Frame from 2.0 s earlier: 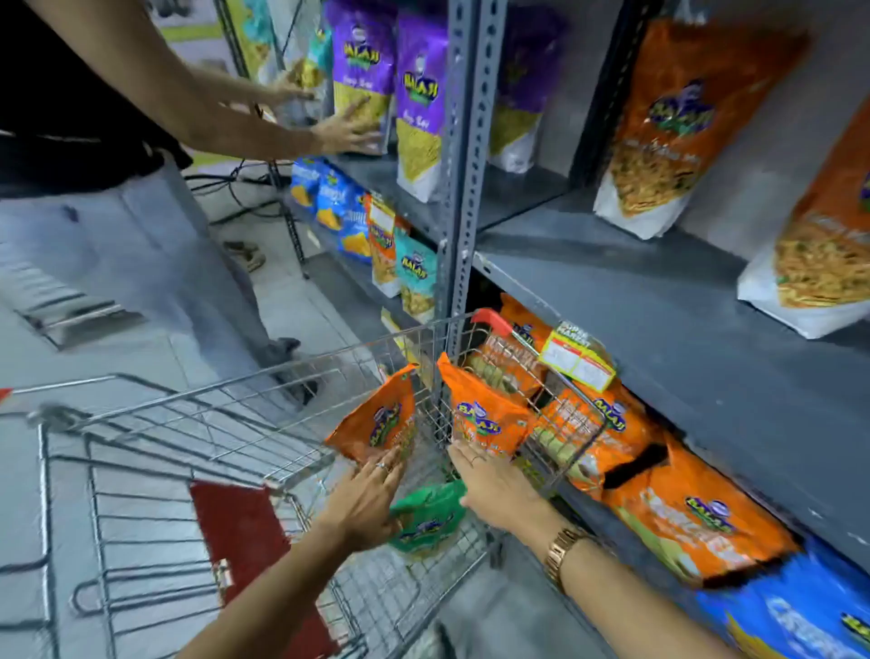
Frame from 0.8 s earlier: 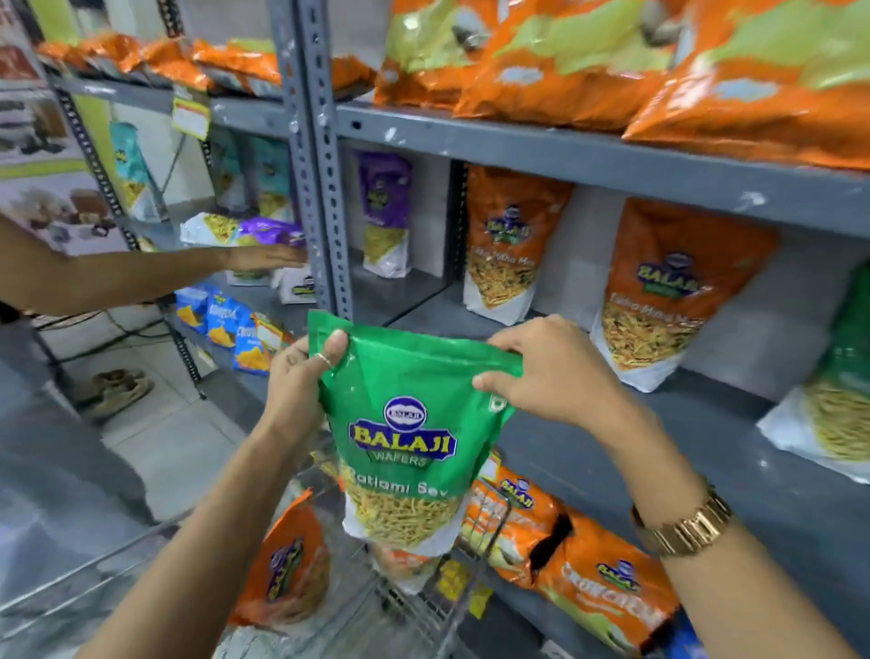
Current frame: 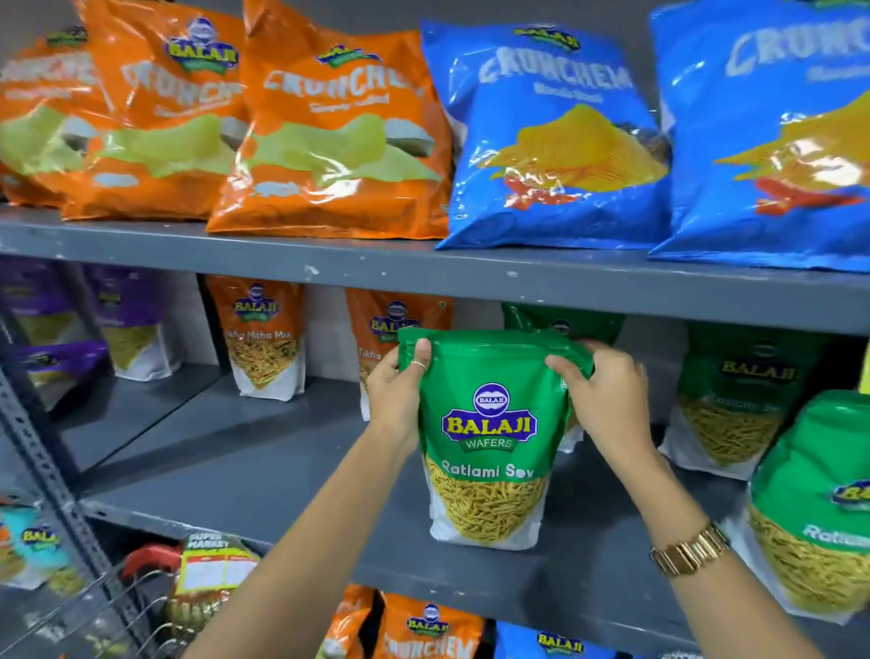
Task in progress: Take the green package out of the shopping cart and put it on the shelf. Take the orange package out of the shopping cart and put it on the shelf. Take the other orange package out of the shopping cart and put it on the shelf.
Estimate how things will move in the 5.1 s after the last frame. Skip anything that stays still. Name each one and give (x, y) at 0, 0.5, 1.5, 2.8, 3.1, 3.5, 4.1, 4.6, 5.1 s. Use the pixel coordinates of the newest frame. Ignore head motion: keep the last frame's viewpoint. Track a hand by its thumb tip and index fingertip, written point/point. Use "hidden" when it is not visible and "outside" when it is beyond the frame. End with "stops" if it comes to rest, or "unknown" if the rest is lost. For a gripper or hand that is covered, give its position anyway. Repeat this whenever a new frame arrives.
green Balaji Ratlami Sev package: (491, 438) (524, 442) (533, 443) stops
orange Balaji Tikha Mitha Mix package: hidden hidden outside (127, 564) (215, 452) (296, 413) (316, 397) stops
left hand: (427, 345)/(435, 345) (476, 350)/(476, 348) outside/(56, 649) outside (105, 340)/(117, 342) (221, 313)/(228, 314) (149, 363)/(142, 355) outside outside
right hand: (549, 352)/(562, 346) (595, 365)/(621, 351) (161, 644)/(167, 601) (149, 469)/(165, 476) (253, 352)/(260, 362) (326, 342)/(330, 348) (260, 382)/(254, 374) (118, 563)/(101, 554) outside

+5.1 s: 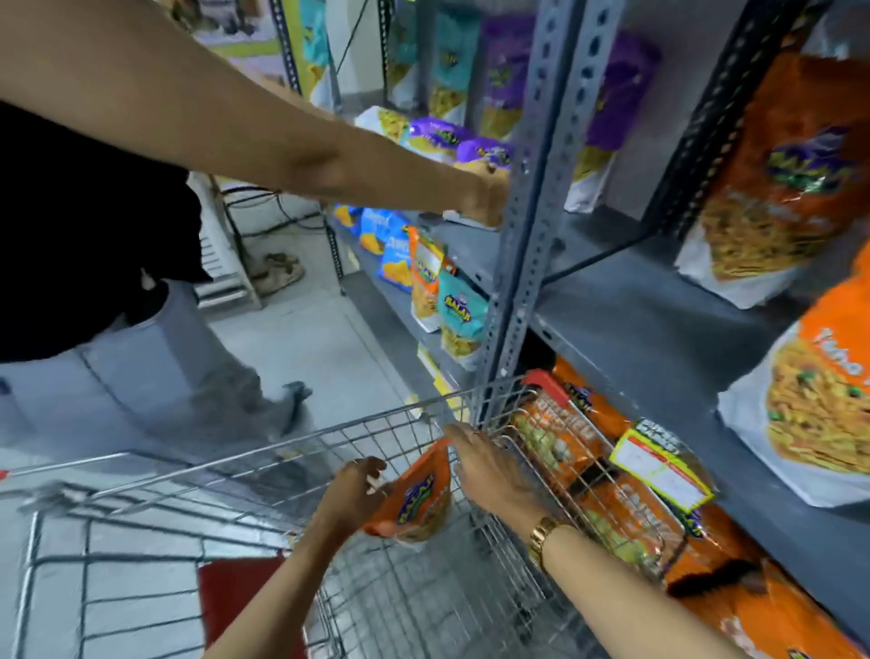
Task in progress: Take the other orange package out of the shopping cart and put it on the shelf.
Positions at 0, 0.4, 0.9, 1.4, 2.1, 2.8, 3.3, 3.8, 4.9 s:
orange Balaji Tikha Mitha Mix package: (813, 401) (813, 401) (813, 401) (813, 401) (813, 401) (813, 401) (813, 401) (813, 401) outside
orange Balaji Tikha Mitha Mix package: (415, 499) (409, 505) (442, 503) (641, 368) (743, 278) (684, 259) (673, 240) (682, 234) (678, 247)
left hand: (388, 486)/(384, 468) (366, 518)/(364, 520) (389, 433)/(396, 449) (544, 202)/(553, 231) (675, 168)/(675, 192) (608, 252)/(639, 264) (601, 241)/(631, 252) (653, 269)/(650, 287) outside
right hand: (464, 455)/(445, 416) (466, 469)/(454, 458) (492, 445)/(502, 466) (764, 270)/(753, 277) (797, 252)/(853, 241) (680, 303)/(709, 298) (670, 288)/(697, 286) (803, 358)/(821, 350) outside

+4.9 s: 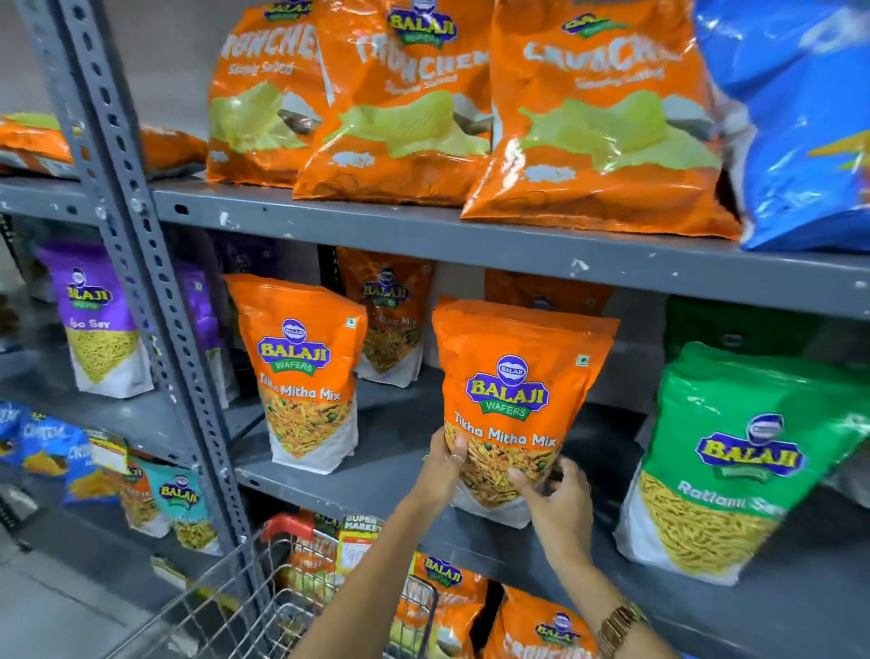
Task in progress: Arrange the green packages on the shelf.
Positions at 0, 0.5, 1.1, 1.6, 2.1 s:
green Balaji Ratlami Sev package: (727, 462) (727, 462) (711, 462) (748, 468) (757, 470)
left hand: (476, 438)/(457, 422) (481, 441)/(474, 441) (648, 493)/(627, 474) (697, 505)/(681, 493) (707, 507)/(691, 495)
right hand: (509, 469)/(544, 460) (590, 473)/(608, 457) (750, 510)/(800, 508) (791, 543)/(798, 554) (804, 554)/(823, 558)

